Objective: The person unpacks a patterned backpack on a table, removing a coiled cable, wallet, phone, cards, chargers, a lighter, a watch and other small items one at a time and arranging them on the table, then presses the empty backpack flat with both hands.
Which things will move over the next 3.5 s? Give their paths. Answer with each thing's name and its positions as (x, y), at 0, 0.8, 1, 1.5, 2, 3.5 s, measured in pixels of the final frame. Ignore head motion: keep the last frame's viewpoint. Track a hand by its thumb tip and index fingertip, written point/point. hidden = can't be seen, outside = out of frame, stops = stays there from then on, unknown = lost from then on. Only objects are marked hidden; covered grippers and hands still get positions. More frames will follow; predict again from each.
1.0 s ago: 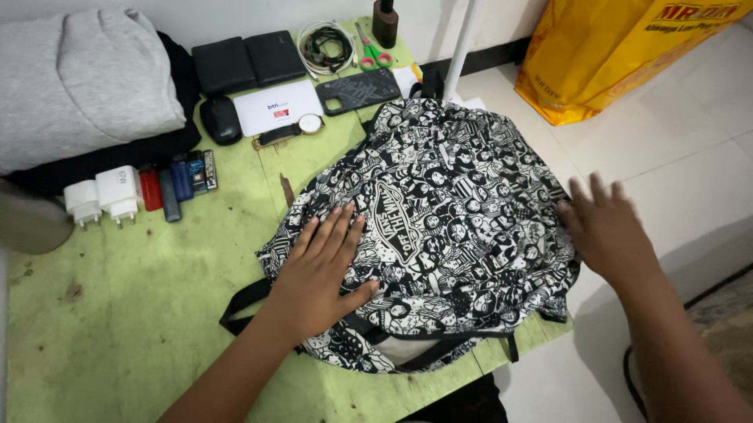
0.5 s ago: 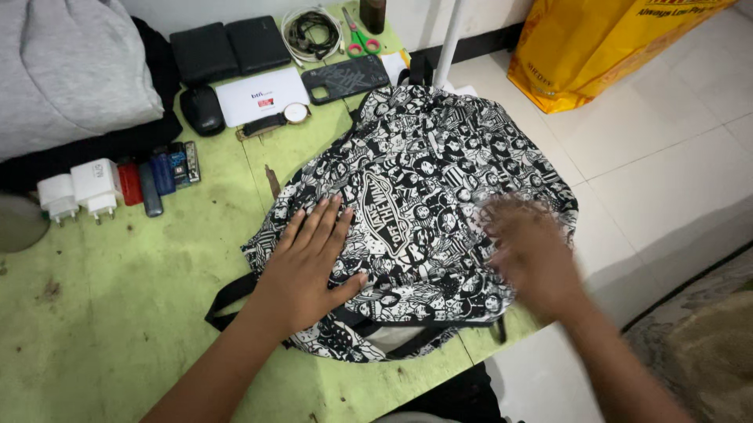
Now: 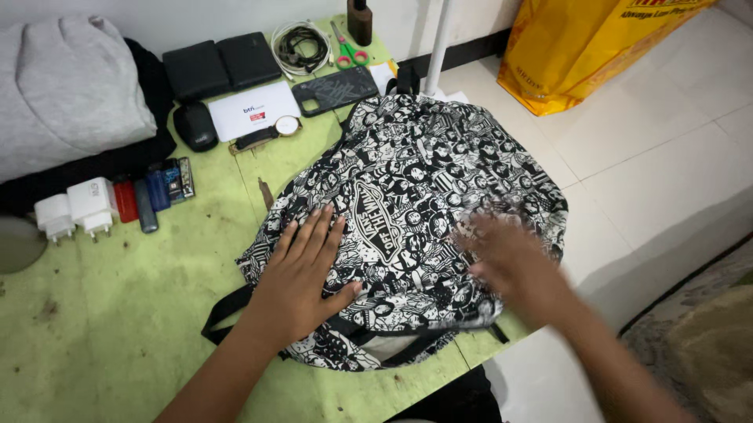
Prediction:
black and white patterned backpack: (414, 229) (408, 229) (411, 228) (411, 225) (413, 227) (352, 281)
left hand: (359, 284)/(336, 217) (356, 284)/(333, 217) (355, 285)/(333, 217) (354, 284)/(332, 218) (352, 286)/(331, 218) (245, 291)/(227, 250)
right hand: (480, 266)/(469, 235) (456, 172)/(457, 142) (478, 147)/(491, 113) (441, 173)/(441, 132) (390, 230)/(373, 186) (439, 211)/(468, 207)

